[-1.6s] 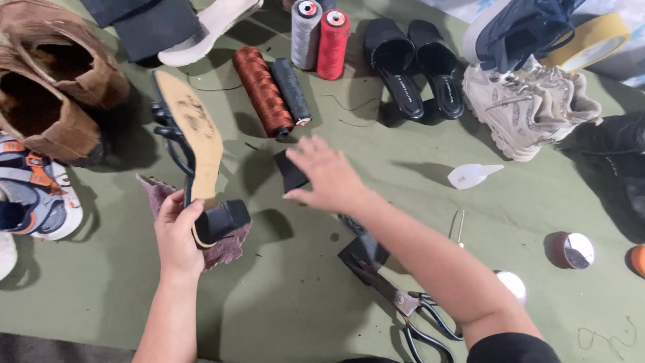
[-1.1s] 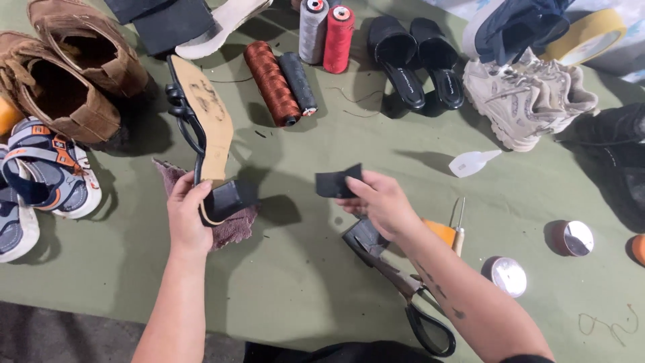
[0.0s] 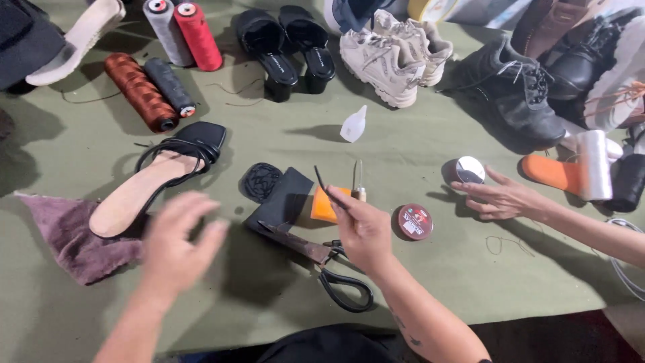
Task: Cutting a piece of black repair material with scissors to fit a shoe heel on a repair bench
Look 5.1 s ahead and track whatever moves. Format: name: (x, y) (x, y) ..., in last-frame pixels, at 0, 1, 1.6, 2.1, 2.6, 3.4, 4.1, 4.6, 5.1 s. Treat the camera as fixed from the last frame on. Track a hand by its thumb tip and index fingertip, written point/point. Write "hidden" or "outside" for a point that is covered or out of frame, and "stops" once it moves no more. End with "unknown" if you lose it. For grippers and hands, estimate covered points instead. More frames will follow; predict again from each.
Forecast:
small black repair material piece: (324, 188) (242, 184) (257, 178) (265, 176) (266, 192) (219, 174) (233, 174) (238, 169) (264, 186)
large black-handled scissors: (317, 253) (320, 260) (325, 270) (303, 255) (303, 255) (329, 275) (344, 292) (347, 281) (324, 258)
left hand: (217, 221)/(214, 203) (247, 180)/(246, 190) (260, 198)/(266, 177) (268, 196)/(272, 182) (268, 197)/(266, 202) (226, 182)/(216, 184) (234, 178)/(225, 186) (238, 179)/(239, 178) (262, 192)/(252, 201)
right hand: (336, 208)/(330, 192) (344, 291)/(347, 257) (345, 300)/(352, 274) (328, 337)/(344, 334) (303, 270)/(306, 246) (358, 311)/(350, 272) (351, 327)/(355, 305) (331, 314)/(338, 297) (336, 305)/(314, 276)

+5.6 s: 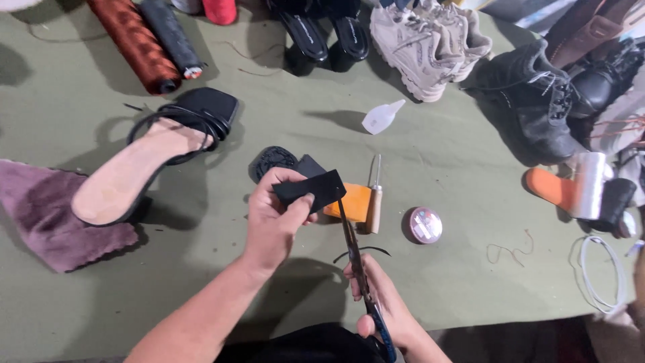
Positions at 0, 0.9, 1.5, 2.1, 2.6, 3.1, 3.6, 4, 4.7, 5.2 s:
small black repair material piece: (310, 191) (335, 201) (318, 186) (313, 194) (315, 200) (315, 202) (315, 202) (315, 201) (315, 198) (315, 195)
large black-handled scissors: (359, 272) (355, 245) (348, 254) (347, 251) (348, 245) (347, 245) (347, 248) (346, 249) stops
left hand: (309, 194)/(304, 188) (335, 206)/(317, 215) (322, 194)/(316, 196) (327, 198)/(323, 191) (329, 201)/(324, 194) (331, 205)/(327, 198) (329, 207)/(328, 195) (331, 205)/(329, 195) (329, 204)/(325, 196) (328, 204)/(324, 196)
right hand: (371, 323)/(344, 275) (369, 289)/(334, 263) (360, 293)/(329, 258) (356, 292)/(329, 256) (356, 288)/(327, 248) (362, 288)/(327, 250) (372, 293)/(331, 263) (372, 295)/(330, 267) (365, 294)/(332, 273) (364, 297)/(336, 276)

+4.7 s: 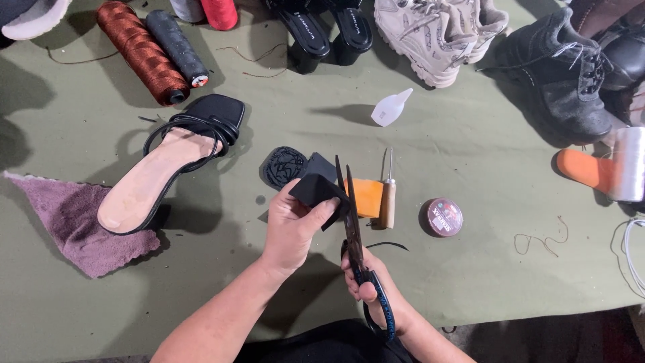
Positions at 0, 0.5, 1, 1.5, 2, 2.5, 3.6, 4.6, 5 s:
small black repair material piece: (319, 197) (320, 193) (319, 190) (320, 187) (324, 201) (325, 202) (329, 204) stops
large black-handled scissors: (355, 248) (357, 250) (357, 252) (358, 251) (358, 255) stops
left hand: (334, 202)/(329, 194) (333, 201)/(328, 194) (332, 201)/(329, 194) (331, 199)/(325, 197) (340, 204)/(335, 204) (340, 206)/(336, 206) (339, 206)/(330, 218) (341, 208)/(338, 213) (341, 207)/(341, 207)
right hand: (375, 291)/(345, 270) (375, 295)/(349, 273) (375, 295)/(351, 277) (371, 294)/(352, 278) (384, 299)/(339, 264) (385, 301)/(343, 264) (395, 305)/(340, 256) (396, 305)/(349, 275) (396, 305)/(342, 260)

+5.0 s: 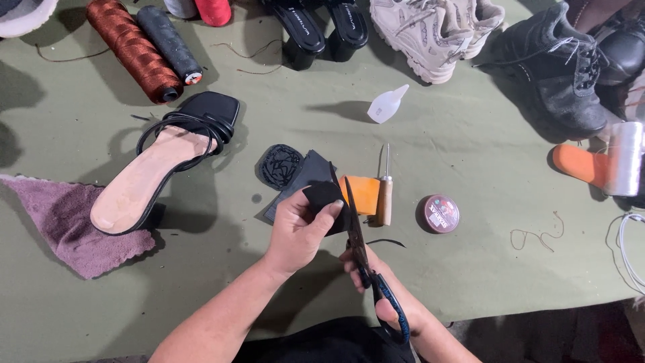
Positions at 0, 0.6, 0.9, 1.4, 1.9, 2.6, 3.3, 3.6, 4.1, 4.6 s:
left hand: (337, 206)/(337, 205) (337, 205)/(338, 204) (337, 205)/(343, 196) (336, 204)/(338, 205) (331, 201)/(332, 206) (334, 203)/(336, 206) (331, 200)/(325, 211) (330, 200)/(334, 201) stops
right hand: (393, 304)/(339, 259) (388, 304)/(343, 266) (385, 303)/(352, 274) (388, 306)/(341, 262) (384, 311)/(336, 255) (394, 311)/(339, 258) (383, 306)/(350, 279) (378, 305)/(354, 281) (370, 300)/(353, 283) (360, 301)/(353, 285)

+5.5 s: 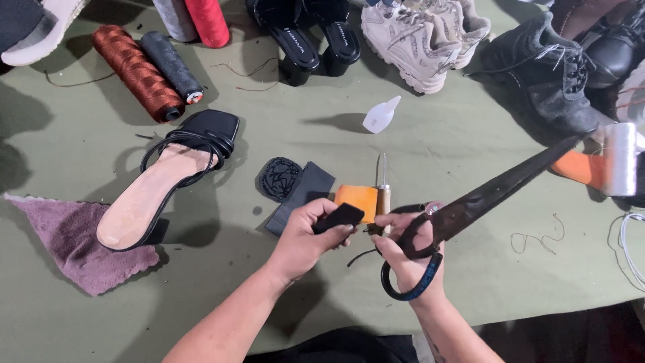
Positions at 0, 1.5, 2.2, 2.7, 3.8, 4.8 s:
small black repair material piece: (339, 218) (310, 195) (321, 205) (323, 213) stops
large black-handled scissors: (441, 222) (357, 263) (349, 255) (350, 251) (349, 255) (350, 257)
left hand: (352, 227)/(346, 224) (312, 206)/(306, 204) (329, 211)/(325, 212) (331, 216)/(321, 221) (329, 210)/(327, 225) (329, 211)/(327, 225)
right hand: (376, 236)/(384, 230) (344, 294)/(345, 268) (360, 294)/(330, 250) (372, 296)/(328, 246) (376, 300)/(325, 252) (377, 302)/(337, 274)

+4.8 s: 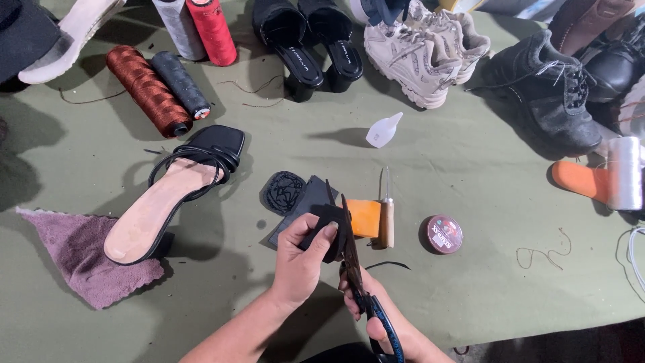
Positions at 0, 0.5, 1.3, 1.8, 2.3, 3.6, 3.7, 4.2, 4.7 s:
small black repair material piece: (326, 229) (326, 230) (327, 230) (325, 227) (326, 229) (348, 203) (343, 204) (330, 216) (333, 227)
large black-handled scissors: (353, 273) (355, 276) (356, 276) (353, 276) (356, 278) (369, 261) (365, 262) (355, 277) (354, 270)
left hand: (332, 226)/(331, 240) (334, 230)/(331, 240) (335, 228)/(331, 242) (332, 227)/(330, 240) (335, 229)/(333, 239) (325, 221)/(325, 214) (334, 227)/(333, 228) (339, 232)/(337, 236) (339, 232)/(337, 252)
right hand: (381, 320)/(340, 290) (379, 324)/(344, 295) (389, 326)/(342, 290) (381, 318)/(336, 282) (382, 328)/(346, 297) (380, 310)/(353, 288) (378, 308)/(350, 286) (362, 313)/(343, 293) (375, 317)/(333, 267)

